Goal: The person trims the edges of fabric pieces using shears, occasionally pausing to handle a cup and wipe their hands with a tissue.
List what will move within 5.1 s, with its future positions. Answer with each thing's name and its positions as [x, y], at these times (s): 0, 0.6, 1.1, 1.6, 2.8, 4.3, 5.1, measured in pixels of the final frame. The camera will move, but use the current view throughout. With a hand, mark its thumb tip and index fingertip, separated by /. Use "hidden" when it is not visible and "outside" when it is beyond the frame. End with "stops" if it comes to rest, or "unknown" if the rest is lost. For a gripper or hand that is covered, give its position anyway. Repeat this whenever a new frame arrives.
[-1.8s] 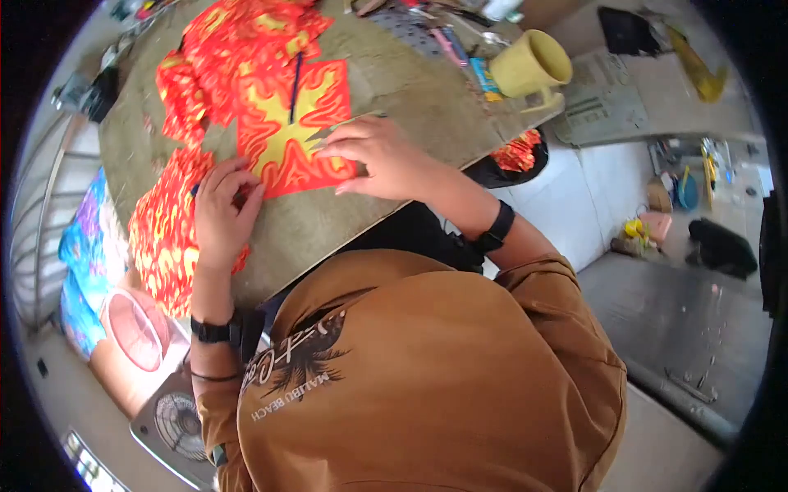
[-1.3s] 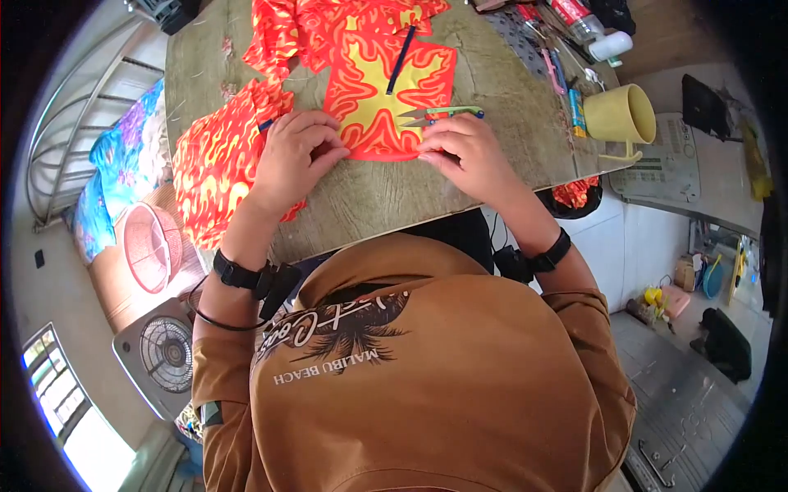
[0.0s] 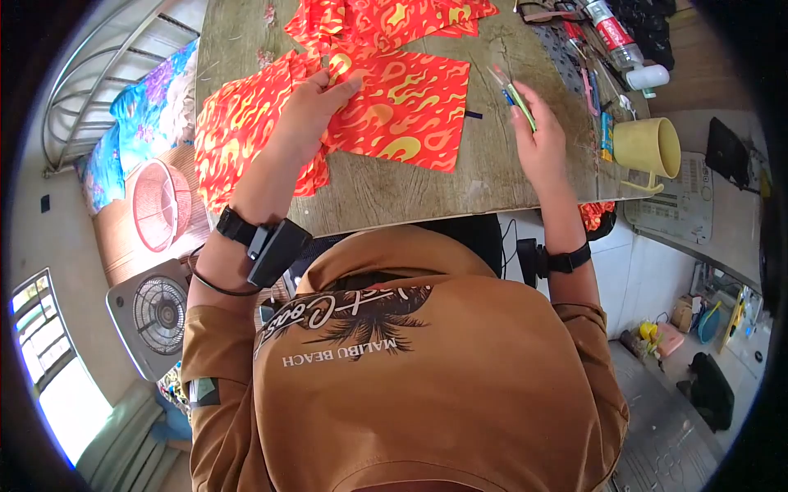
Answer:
blue and green thread snips: [513, 97] [504, 88] [437, 129] [434, 112] [414, 108] [453, 91] [451, 95]
red flame-print fabric piece: [399, 108] [402, 111] [434, 102] [441, 111] [400, 107] [357, 106] [247, 138]
left hand: [353, 77]/[353, 76] [396, 101]/[391, 93] [388, 89]/[383, 85] [381, 87]/[376, 85] [383, 86]/[375, 83] [332, 60]/[327, 58] [198, 135]/[189, 117]
right hand: [514, 109]/[517, 86] [513, 105]/[512, 84] [436, 145]/[438, 114] [436, 130]/[444, 111] [413, 121]/[413, 94] [442, 103]/[448, 70] [440, 104]/[444, 72]

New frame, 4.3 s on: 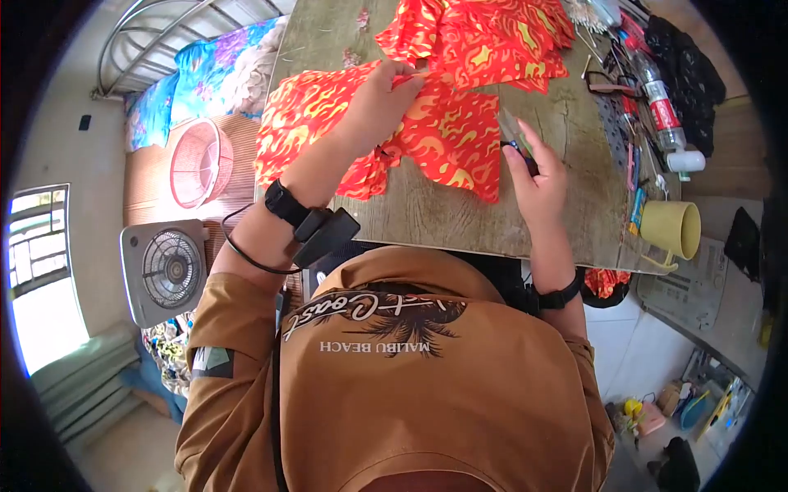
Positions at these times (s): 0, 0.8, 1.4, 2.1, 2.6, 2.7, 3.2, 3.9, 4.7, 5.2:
blue and green thread snips: [517, 141] [515, 144] [514, 140] [506, 135] [520, 134] [533, 127] [534, 143] [550, 158] [518, 182] [491, 165]
red flame-print fabric piece: [448, 135] [327, 129] [313, 127] stops
red flame-print fabric piece: hidden [500, 26] [500, 26] [507, 25] [506, 25] [503, 27] [460, 117] [463, 156] [467, 171] [464, 174]
left hand: [419, 82]/[413, 79] [269, 109]/[265, 90] [478, 59]/[489, 44] [507, 8]/outside [501, 6]/outside [500, 27]/[508, 4] [454, 77]/[457, 48] [435, 95]/[433, 79] [467, 147]/[467, 139] [467, 137]/[465, 130]
right hand: [506, 150]/[518, 122] [503, 150]/[514, 123] [503, 146]/[515, 116] [496, 145]/[508, 112] [504, 138]/[521, 110] [511, 132]/[536, 105] [515, 142]/[531, 131] [529, 164]/[532, 154] [506, 187]/[521, 166] [487, 174]/[493, 151]

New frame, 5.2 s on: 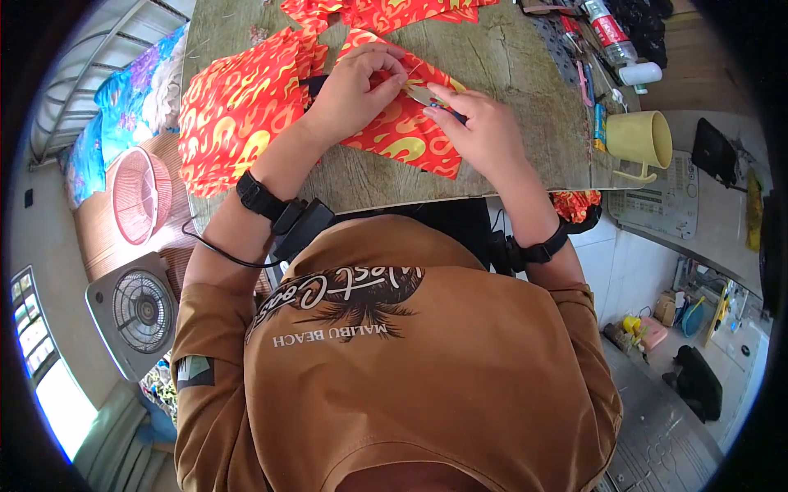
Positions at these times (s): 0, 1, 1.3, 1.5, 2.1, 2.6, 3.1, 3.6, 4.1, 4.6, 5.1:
blue and green thread snips: [433, 103] [426, 102] [426, 103] [426, 104] [462, 86] [473, 84] [471, 93] [467, 97] [454, 92] [451, 95] [482, 90]
red flame-print fabric piece: [406, 123] [401, 121] [400, 121] [399, 121] [388, 108] [371, 107] [232, 128] [232, 90] stops
left hand: [400, 79]/[396, 74] [399, 75]/[393, 69] [399, 76]/[393, 70] [396, 74]/[392, 68] [353, 55]/[338, 41] [349, 31]/[363, 20] [196, 115]/[187, 97] [195, 107]/[179, 82] outside outside outside
right hand: [430, 114]/[432, 89] [421, 114]/[424, 90] [420, 115]/[424, 92] [421, 114]/[426, 92] [451, 95]/[460, 67] [459, 93]/[468, 62] [457, 96]/[465, 66] [453, 99]/[461, 68] [440, 102]/[450, 67] [435, 107]/[442, 70] [462, 98]/[470, 66]

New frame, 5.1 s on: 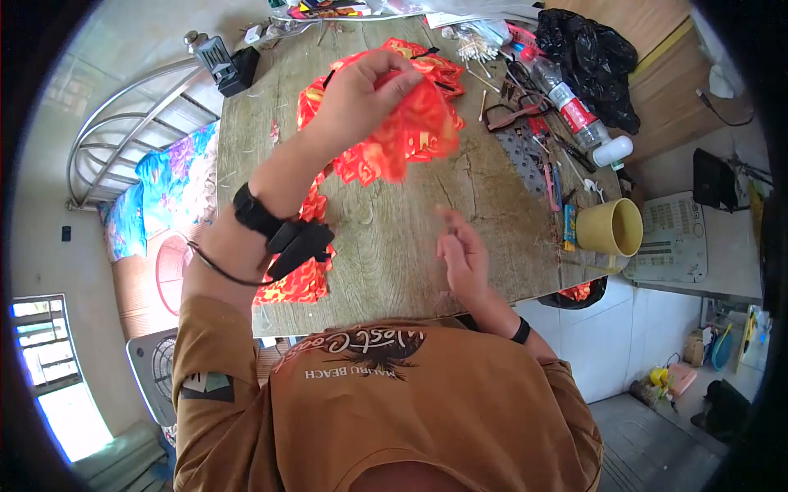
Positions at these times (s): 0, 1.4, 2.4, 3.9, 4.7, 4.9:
blue and green thread snips: [447, 234] [474, 246] [438, 240] [423, 231] [438, 221] [440, 219]
red flame-print fabric piece: [409, 123] [401, 255] [415, 229] [410, 234] [395, 228] [394, 222]
left hand: [409, 76]/[409, 79] [378, 230]/[390, 222] [403, 223]/[398, 216] [402, 217]/[396, 211] [356, 195]/[342, 184] [362, 194]/[349, 184]
right hand: [430, 245]/[438, 212] [449, 251]/[449, 242] [439, 250]/[439, 227] [419, 240]/[421, 222] [433, 229]/[436, 203] [433, 230]/[436, 203]

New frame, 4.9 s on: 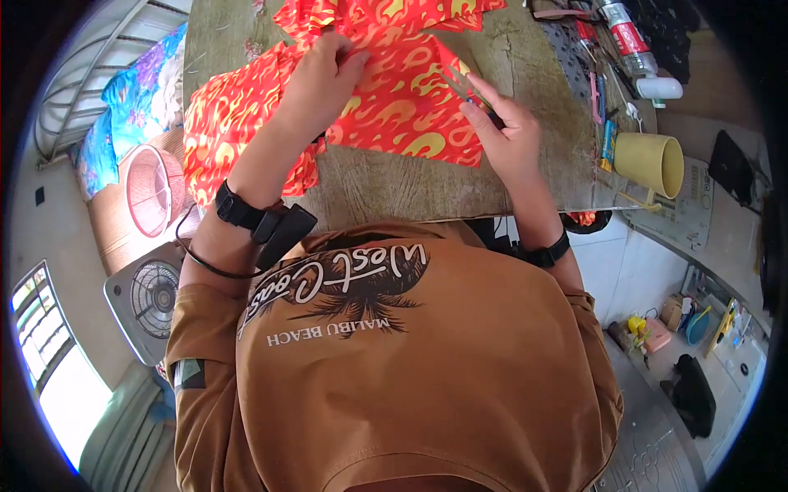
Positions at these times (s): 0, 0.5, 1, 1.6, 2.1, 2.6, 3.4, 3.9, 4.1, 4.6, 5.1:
blue and green thread snips: [473, 97] [593, 72] [443, 96] [524, 133] [534, 135] [477, 135] [470, 140] [464, 141] stops
red flame-print fabric piece: [404, 101] [350, 96] [253, 107] [190, 112] [246, 142] [248, 151] [253, 156] [267, 147] stops
left hand: [367, 59]/[349, 49] [312, 18]/[318, 21] [194, 49]/[223, 35] [189, 163]/[201, 140] [191, 117]/[196, 104] [191, 148]/[182, 123] [245, 107]/[240, 98] [242, 105]/[239, 98] [230, 86]/[228, 77] outside outside
right hand: [462, 109]/[469, 77] [579, 100]/[588, 73] [455, 115]/[459, 73] [511, 140]/[532, 103] [520, 150]/[541, 115] [470, 150]/[476, 109] [465, 151]/[464, 112] [464, 155]/[463, 117] stops

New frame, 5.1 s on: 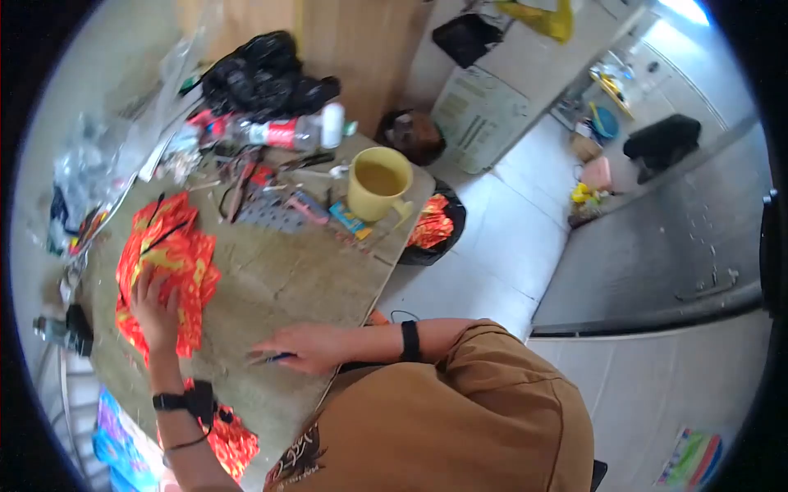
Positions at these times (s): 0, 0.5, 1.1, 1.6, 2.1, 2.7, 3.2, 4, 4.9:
blue and green thread snips: [271, 357] [272, 357] [268, 354] [250, 364] [234, 341] [229, 297] [273, 319] [256, 350] [250, 350]
red flame-print fabric piece: [170, 264] [169, 268] [200, 339] [220, 354] [237, 360] [206, 312] [225, 328] [240, 338] [241, 334]
left hand: [169, 289]/[161, 276] [140, 283]/[138, 280] [174, 339]/[173, 331] [186, 340]/[183, 350] [192, 345]/[192, 359] [148, 351]/[149, 348] [188, 377]/[185, 364] [225, 367]/[219, 361] [226, 361]/[221, 358]
right hand: [284, 364]/[253, 349] [285, 365]/[251, 347] [280, 365]/[252, 343] [257, 383]/[246, 351] [238, 356]/[236, 332] [218, 309]/[219, 289] [264, 327]/[254, 312] [260, 360]/[248, 339] [255, 359]/[246, 342]

